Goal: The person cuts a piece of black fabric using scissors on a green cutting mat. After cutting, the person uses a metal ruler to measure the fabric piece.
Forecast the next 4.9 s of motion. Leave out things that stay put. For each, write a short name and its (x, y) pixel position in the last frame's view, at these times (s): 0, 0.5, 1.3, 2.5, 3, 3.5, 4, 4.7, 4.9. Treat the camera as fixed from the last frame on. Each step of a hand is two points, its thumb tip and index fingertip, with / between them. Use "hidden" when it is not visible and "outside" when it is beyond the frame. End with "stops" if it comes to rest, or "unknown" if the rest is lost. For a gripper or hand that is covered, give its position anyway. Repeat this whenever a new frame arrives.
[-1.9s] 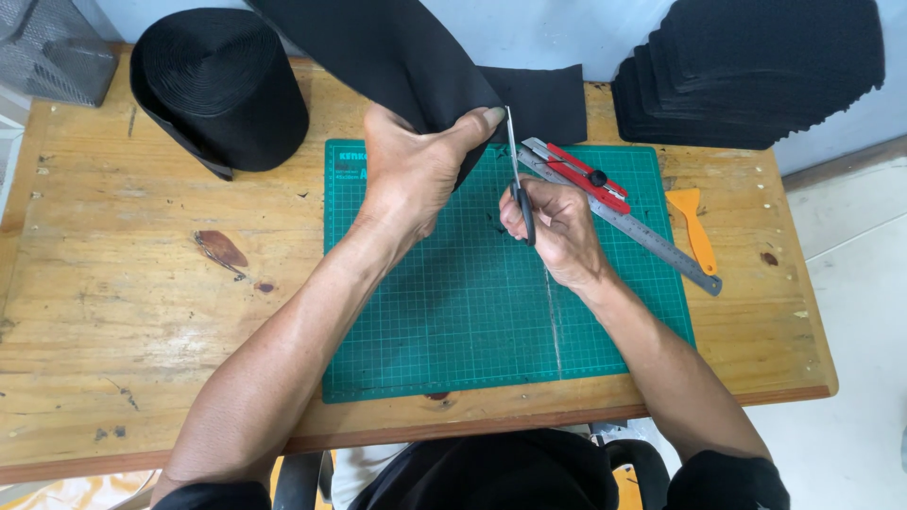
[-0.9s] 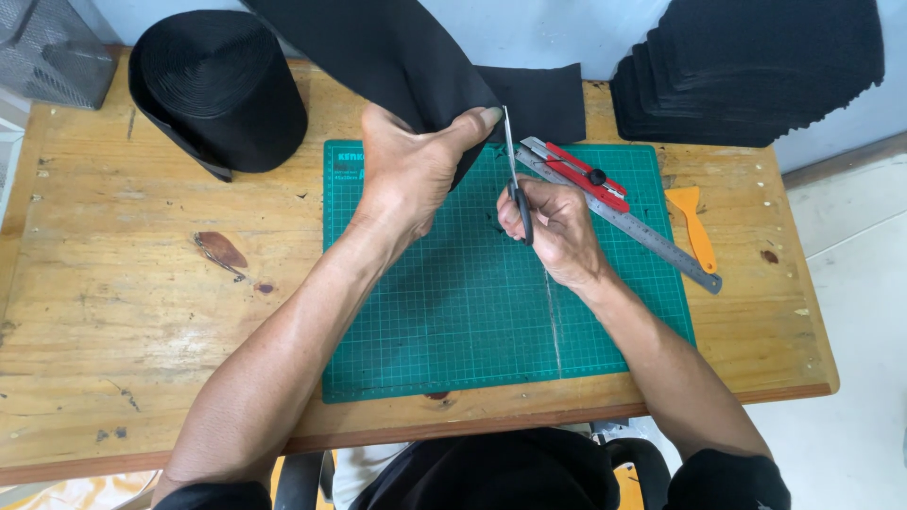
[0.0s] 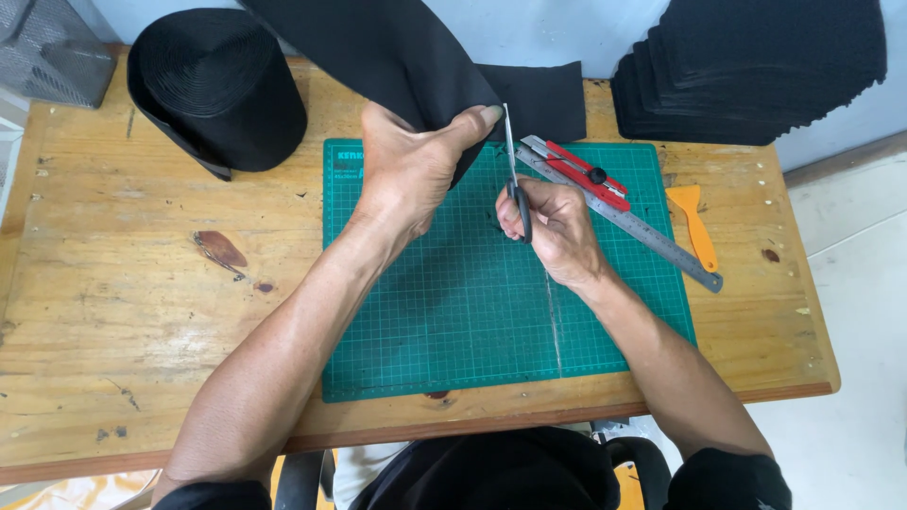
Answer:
black fabric piece with rounded corners: (391, 57) (405, 59) (406, 60) (409, 61) (412, 62) (428, 60) (531, 62) (394, 35) (414, 65)
black-handled scissors: (514, 181) (515, 182) (513, 184) (511, 185) (509, 188) (589, 142) (612, 129) (602, 131) (608, 103)
left hand: (493, 106)/(465, 107) (495, 109)/(460, 128) (496, 110)/(457, 129) (493, 113)/(470, 109) (490, 115)/(457, 122) (512, 125)/(489, 131) (528, 165)/(520, 145) (487, 82)/(452, 82) (497, 93)/(461, 91)
right hand: (497, 200)/(502, 226) (504, 204)/(506, 227) (503, 209)/(506, 232) (503, 209)/(505, 233) (501, 212)/(504, 235) (569, 162)/(535, 178) (555, 159)/(589, 146) (541, 161)/(573, 135) (540, 126)/(590, 100)

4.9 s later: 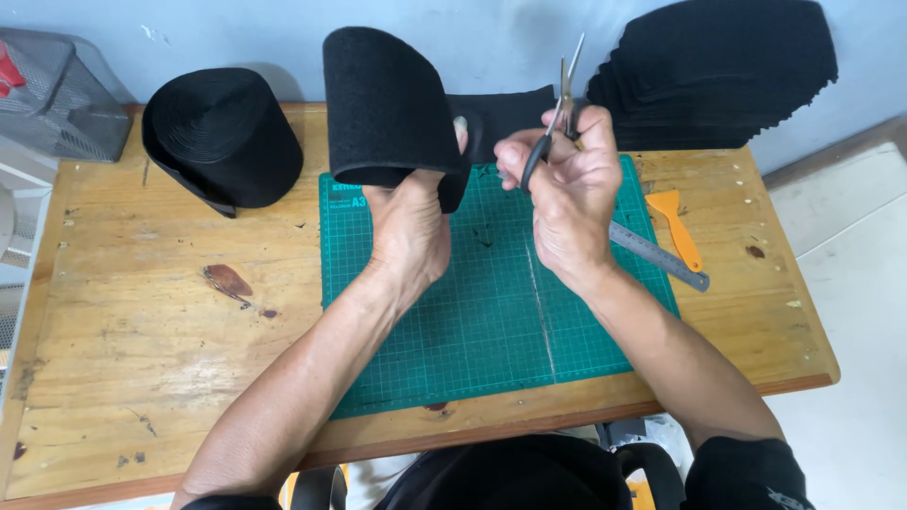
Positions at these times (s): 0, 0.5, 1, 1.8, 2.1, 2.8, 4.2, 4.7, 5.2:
black fabric piece with rounded corners: (388, 102) (392, 108) (418, 135) (384, 102) (439, 132) (497, 137) (729, 52) (743, 35) hidden
black-handled scissors: (556, 122) (606, 105) (580, 127) (512, 233) stops
left hand: (464, 121)/(433, 121) (472, 123)/(425, 137) (360, 91)/(358, 107) (325, 70)/(322, 92) (394, 93)/(374, 124) (442, 109)/(418, 124) (645, 41)/(649, 20) (672, 22)/(672, 15) (489, 65)/(471, 53)
right hand: (504, 146)/(548, 120) (551, 114)/(582, 102) (539, 155)/(577, 134) (520, 240)/(520, 238) (561, 161)/(561, 164) (635, 125)/(624, 137) (833, 46)/(837, 27) unknown

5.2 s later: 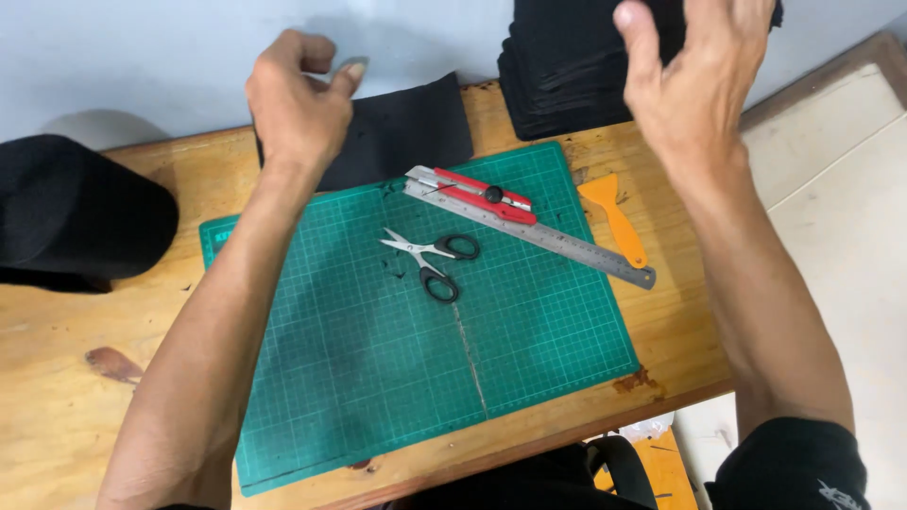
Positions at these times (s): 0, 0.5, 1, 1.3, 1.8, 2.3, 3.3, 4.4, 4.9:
black rectangular fabric piece: (380, 136) (318, 161) (300, 132) (247, 147) (202, 244) (213, 219) (300, 258) (292, 283) (290, 275)
black-handled scissors: (429, 258) (429, 258) (429, 258) (429, 258) (429, 258) (473, 206) (490, 200) (429, 224) (429, 224)
metal ruler: (530, 232) (530, 232) (530, 232) (530, 232) (491, 212) (466, 202) (484, 184) (486, 199) (514, 227)
red utility knife: (476, 193) (476, 193) (476, 193) (476, 193) (458, 176) (454, 168) (478, 160) (468, 163) (479, 173)
left hand: (357, 68)/(333, 57) (274, 146)/(248, 160) (252, 153)/(242, 148) (229, 147)/(211, 159) (171, 204)/(171, 193) (165, 211)/(169, 215) (237, 230)/(240, 233) (261, 248)/(256, 236) (237, 233)/(237, 222)

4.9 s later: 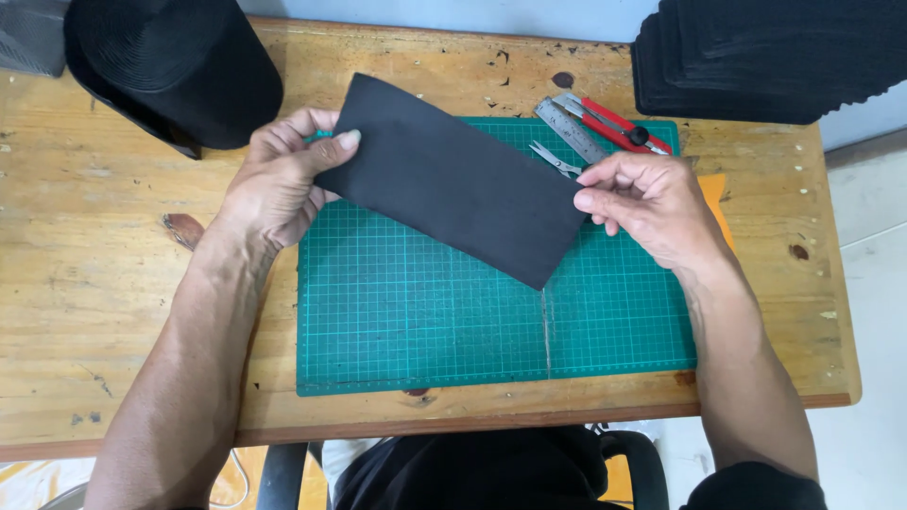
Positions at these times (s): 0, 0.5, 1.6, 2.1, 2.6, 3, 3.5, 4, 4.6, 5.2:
black rectangular fabric piece: (453, 181) (447, 223) (472, 209) (471, 202) (477, 205) (472, 200) (468, 195) (481, 330) (472, 206) (483, 214)
left hand: (358, 135)/(355, 125) (369, 145)/(359, 122) (418, 185)/(412, 160) (415, 177)/(415, 154) (421, 201)/(423, 161) (411, 191)/(416, 152) (411, 193)/(411, 143) (435, 203)/(464, 234) (425, 199)/(420, 164) (432, 208)/(429, 183)
right hand: (579, 201)/(579, 185) (531, 264)/(530, 242) (529, 208)/(524, 216) (538, 203)/(525, 187) (541, 198)/(534, 182) (534, 201)/(528, 178) (535, 212)/(530, 182) (537, 277)/(519, 271) (592, 169)/(533, 180) (535, 211)/(530, 191)

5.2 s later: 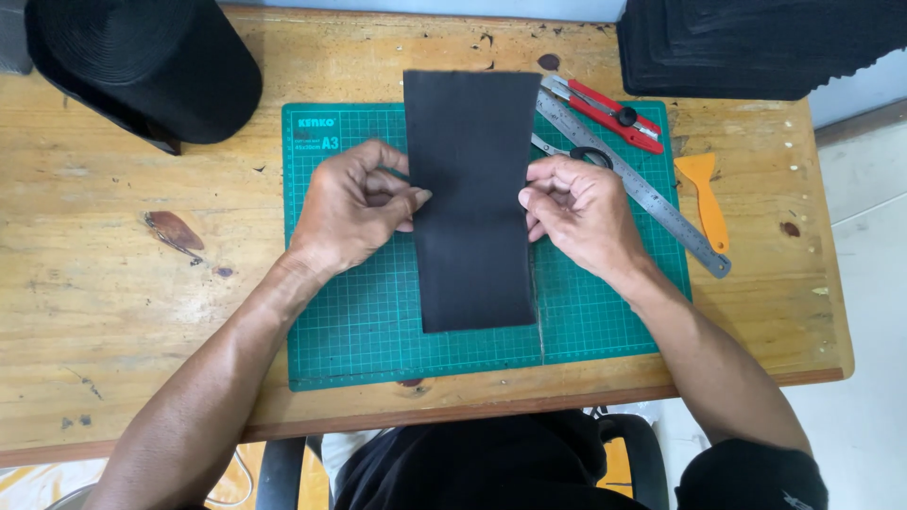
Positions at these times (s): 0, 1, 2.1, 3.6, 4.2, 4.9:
black rectangular fabric piece: (472, 201) (475, 202) (454, 200) (459, 200) (456, 188) (456, 188)
metal ruler: (632, 181) (632, 181) (619, 171) (649, 157) (614, 147) (467, 200)
left hand: (419, 197)/(416, 171) (417, 198)/(420, 161) (376, 204)/(406, 163) (450, 271)/(431, 169) (454, 223)/(453, 176) (382, 248)/(396, 246)
right hand: (525, 196)/(519, 176) (527, 191)/(521, 169) (621, 215)/(632, 195) (644, 163)/(659, 190) (599, 153)/(607, 155) (633, 121)/(629, 123)

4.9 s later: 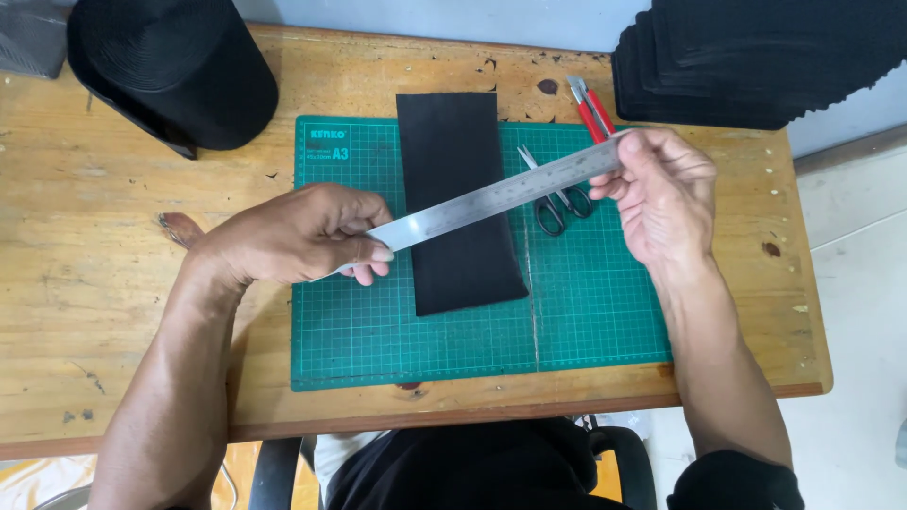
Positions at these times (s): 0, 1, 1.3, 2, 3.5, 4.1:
metal ruler: (468, 208) (399, 236) (394, 240) (360, 277) (346, 322) (349, 320)
left hand: (385, 253)/(398, 252) (392, 236)/(400, 255) (383, 245)/(396, 255) (363, 268)/(398, 256) (387, 335)/(386, 305) (392, 340)/(407, 303)
right hand: (621, 141)/(617, 143) (542, 218)/(523, 199) (523, 237)/(511, 214) (500, 326)/(493, 286) (493, 303)/(490, 285) (494, 302)/(487, 283)

